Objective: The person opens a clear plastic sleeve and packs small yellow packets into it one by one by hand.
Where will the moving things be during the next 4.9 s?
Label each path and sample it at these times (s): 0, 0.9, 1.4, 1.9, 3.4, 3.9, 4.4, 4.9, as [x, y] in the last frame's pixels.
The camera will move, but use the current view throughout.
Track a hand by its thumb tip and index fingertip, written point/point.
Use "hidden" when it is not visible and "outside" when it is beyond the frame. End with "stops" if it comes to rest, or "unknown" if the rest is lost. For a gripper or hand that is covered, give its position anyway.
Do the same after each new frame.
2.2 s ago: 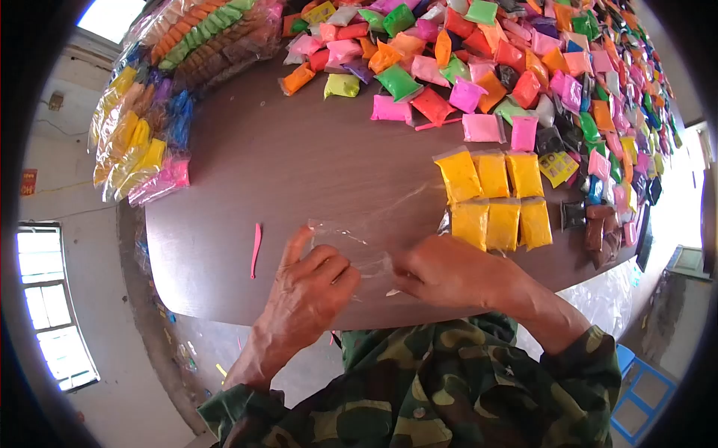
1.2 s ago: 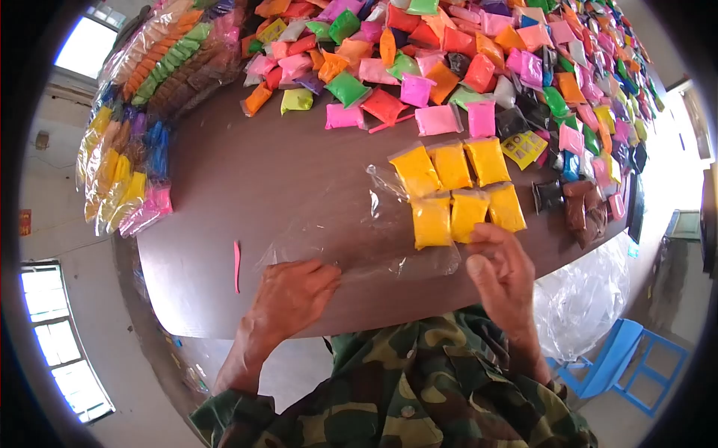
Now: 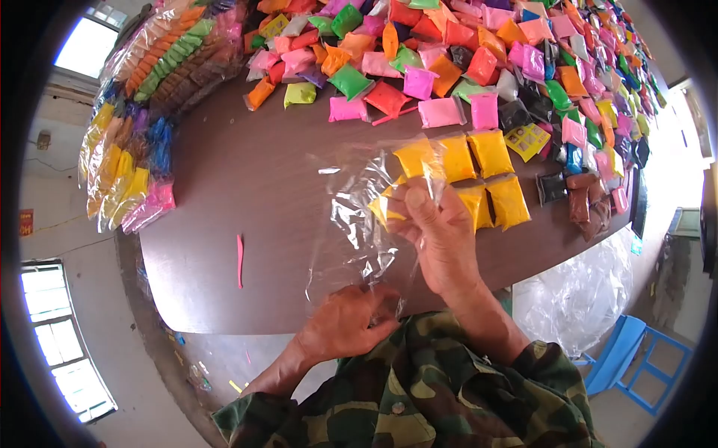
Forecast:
clear plastic sleeve: [368, 224] [437, 252] [558, 276] [548, 273] [487, 231] [434, 225] [449, 222] [448, 230]
small yellow packet: hidden hidden hidden hidden [332, 159] [301, 166] stops
small yellow packet: hidden hidden hidden hidden [270, 182] [251, 188] stops
small yellow packet: hidden hidden hidden hidden [255, 216] [239, 222] stops
small yellow packet: hidden hidden hidden hidden [238, 205] [221, 210] stops
small yellow packet: hidden hidden hidden hidden [303, 131] [288, 129] stops
small yellow packet: hidden hidden hidden hidden [276, 137] [253, 128] stops
small yellow packet: hidden hidden hidden hidden [249, 165] [230, 169] stops
left hand: [392, 325]/[391, 297] [387, 316]/[379, 256] [517, 241]/[523, 174] [487, 218]/[486, 177] [342, 185]/[345, 159] [361, 222]/[354, 191] [441, 216]/[454, 190] [442, 200]/[466, 171]
right hand: [415, 193]/[408, 182] [521, 176]/[506, 160] [645, 234]/[619, 203] [625, 227]/[610, 205] [579, 142]/[554, 136] [509, 139]/[490, 134] [500, 139]/[478, 138] [481, 146]/[466, 142]

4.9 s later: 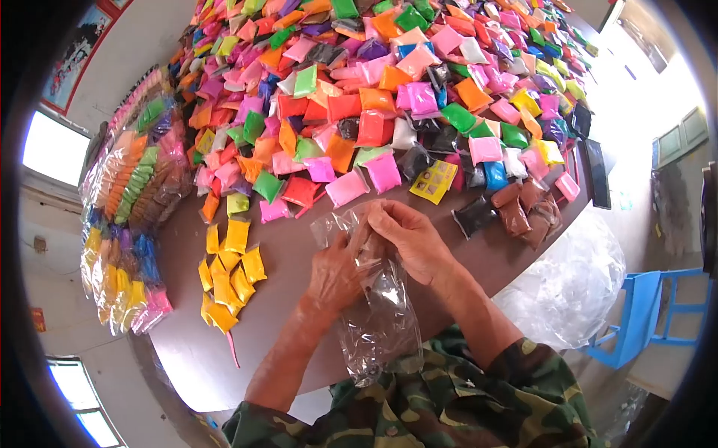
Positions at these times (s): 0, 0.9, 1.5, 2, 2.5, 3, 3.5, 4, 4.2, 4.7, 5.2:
clear plastic sleeve: [372, 293] [370, 273] [375, 277] [364, 270] [363, 280] [349, 284] [336, 277] [353, 262] [349, 249] [381, 267] [377, 268]
left hand: [368, 266]/[379, 235] [385, 328]/[399, 308] [401, 381]/[398, 328] [408, 359]/[400, 324] [400, 366]/[400, 341] [378, 368]/[374, 342] [370, 367]/[367, 347] [378, 351]/[379, 333] [379, 342]/[377, 323] [257, 278]/[241, 266] [261, 274]/[236, 252]
right hand: [376, 213]/[366, 213] [382, 199]/[375, 192] [380, 190]/[380, 187] [375, 192]/[374, 188] [387, 190]/[380, 189] [397, 180]/[380, 184] [388, 184]/[389, 174] [368, 302]/[407, 231] [366, 298]/[404, 225] [382, 290]/[402, 224] [383, 286]/[397, 223]

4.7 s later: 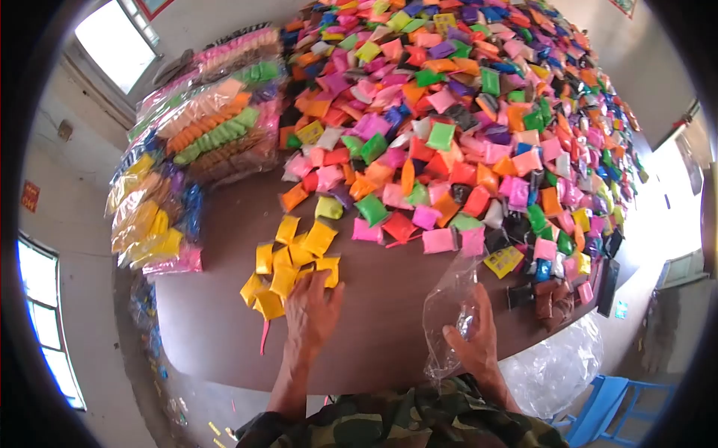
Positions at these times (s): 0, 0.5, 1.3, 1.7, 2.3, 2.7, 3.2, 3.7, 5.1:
clear plastic sleeve: [451, 314] [447, 313] [437, 326] [431, 323] [417, 314] [423, 314] [429, 313] [427, 312] [421, 316]
small yellow packet: hidden hidden [309, 286] [417, 349] [430, 340] [452, 361] [454, 366] [452, 362] [445, 362]
small yellow packet: [329, 270] [329, 270] [329, 270] [329, 270] [329, 270] [329, 270] [329, 270] [329, 270] [317, 287]
left hand: [339, 288]/[327, 273] [338, 284]/[321, 256] [324, 300]/[305, 274] [423, 369]/[407, 347] [429, 352]/[422, 338] [429, 370]/[443, 359] [437, 377]/[447, 365] [438, 373]/[449, 362] [316, 289]/[312, 267]
right hand: [447, 331]/[477, 287] [447, 328]/[475, 285] [450, 334]/[472, 292] [443, 328]/[466, 288] [447, 318]/[455, 291] [453, 320]/[457, 301] [460, 315]/[466, 295] [471, 365]/[469, 359] [458, 358]/[462, 342]

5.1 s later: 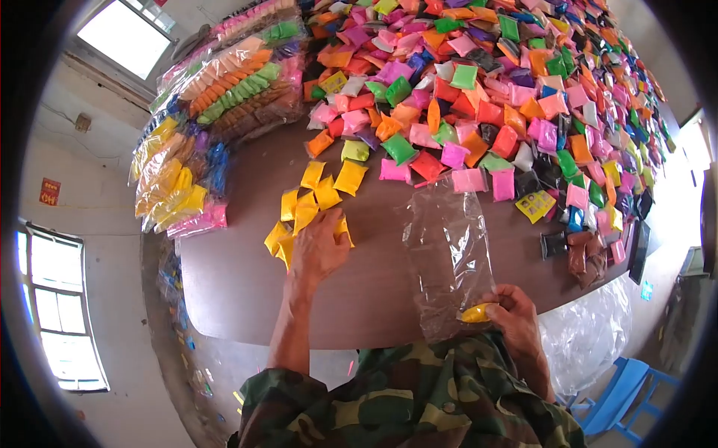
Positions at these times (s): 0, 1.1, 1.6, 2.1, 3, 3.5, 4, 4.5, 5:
clear plastic sleeve: [451, 260] [460, 250] [465, 245] [465, 241] [471, 245] [474, 248] [469, 245] [481, 246] [481, 250]
small yellow packet: [476, 314] [478, 310] [475, 315] [479, 320] [480, 311] [480, 310] [476, 313] [484, 315] [490, 322]
small yellow packet: [342, 231] [466, 288] [483, 299] [488, 298] [483, 293] [486, 292] [483, 295] [492, 300] [498, 309]
small yellow packet: [305, 213] [305, 213] [305, 213] [305, 213] [315, 224] [404, 255] [476, 275] [489, 289] [491, 297]
left hand: [342, 230]/[338, 208] [459, 297]/[448, 284] [473, 304]/[470, 293] [477, 309]/[473, 298] [320, 227]/[309, 219] [394, 257]/[397, 232] [462, 281]/[466, 260] [467, 296]/[480, 281] [474, 304]/[483, 285]
right hand: [490, 308]/[493, 291] [494, 308]/[490, 286] [485, 314]/[486, 289] [487, 304]/[486, 289] [491, 301]/[491, 285] [492, 299]/[489, 285] [488, 303]/[488, 285] [512, 288]/[508, 273] [503, 288]/[507, 274]

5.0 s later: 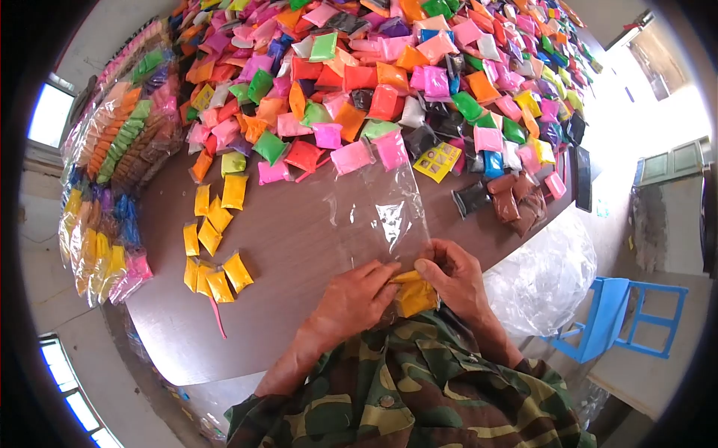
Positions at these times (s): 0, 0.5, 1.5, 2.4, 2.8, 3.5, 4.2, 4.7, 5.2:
clear plastic sleeve: [381, 230] [376, 236] [381, 243] [389, 233] [390, 231] [399, 240] [398, 240] [394, 237] [400, 234]
small yellow packet: [416, 305] [420, 309] [419, 311] [427, 312] stops
small yellow packet: [408, 278] [404, 289] [408, 287] [424, 289] [426, 287] [415, 290] [421, 287] stops
small yellow packet: [237, 272] [237, 272] [349, 272] [425, 273] [426, 269] [411, 276] [418, 273] [422, 273] [425, 270]
small yellow packet: [220, 286] [220, 286] [220, 286] [220, 286] [220, 286] [220, 286] [245, 291] [329, 266] [419, 259]
left hand: [391, 291]/[394, 268] [397, 301]/[399, 281] [337, 278]/[328, 268] [400, 285]/[412, 272] [403, 290]/[418, 278] [317, 269]/[308, 255] [251, 282]/[232, 272] [311, 270]/[301, 263] [394, 272]/[402, 257]
right hand: [419, 265]/[421, 247] [420, 271]/[423, 254] [420, 270]/[424, 251] [433, 261]/[432, 252] [438, 254]/[440, 250] [439, 252]/[439, 249] [438, 253]/[437, 249] [438, 252]/[436, 249] [444, 251]/[440, 246]

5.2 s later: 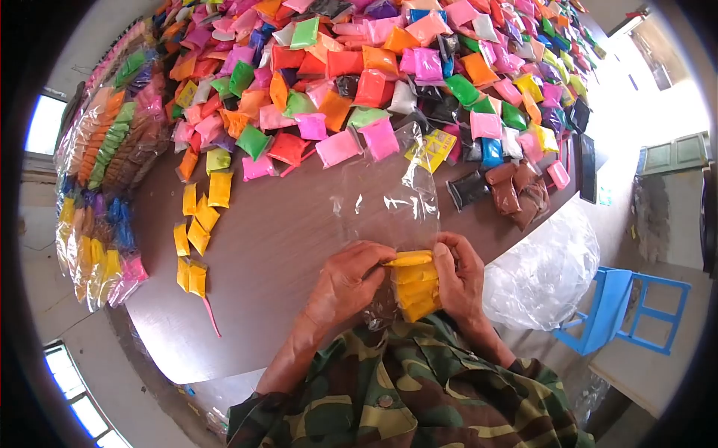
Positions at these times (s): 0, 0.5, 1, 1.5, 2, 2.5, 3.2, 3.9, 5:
small yellow packet: [183, 274] [183, 274] [183, 274] [183, 274] [198, 261] [369, 248] [411, 249] stops
small yellow packet: [197, 279] [197, 279] [197, 279] [197, 279] [197, 279] [197, 279] [197, 279] [197, 279] [333, 231]
left hand: [384, 271]/[392, 256] [380, 273]/[391, 259] [387, 285]/[398, 269] [231, 250]/[219, 242] [203, 265]/[193, 259] [368, 256]/[372, 238] [384, 259]/[395, 241] [379, 263]/[395, 239] [327, 236]/[324, 211]
right hand: [438, 248]/[434, 242] [429, 257]/[429, 243] [430, 266]/[431, 245] [433, 262]/[433, 247] [432, 263]/[431, 246] [426, 263]/[429, 245] [430, 259]/[429, 242] [433, 245]/[435, 228] [431, 244]/[432, 231]

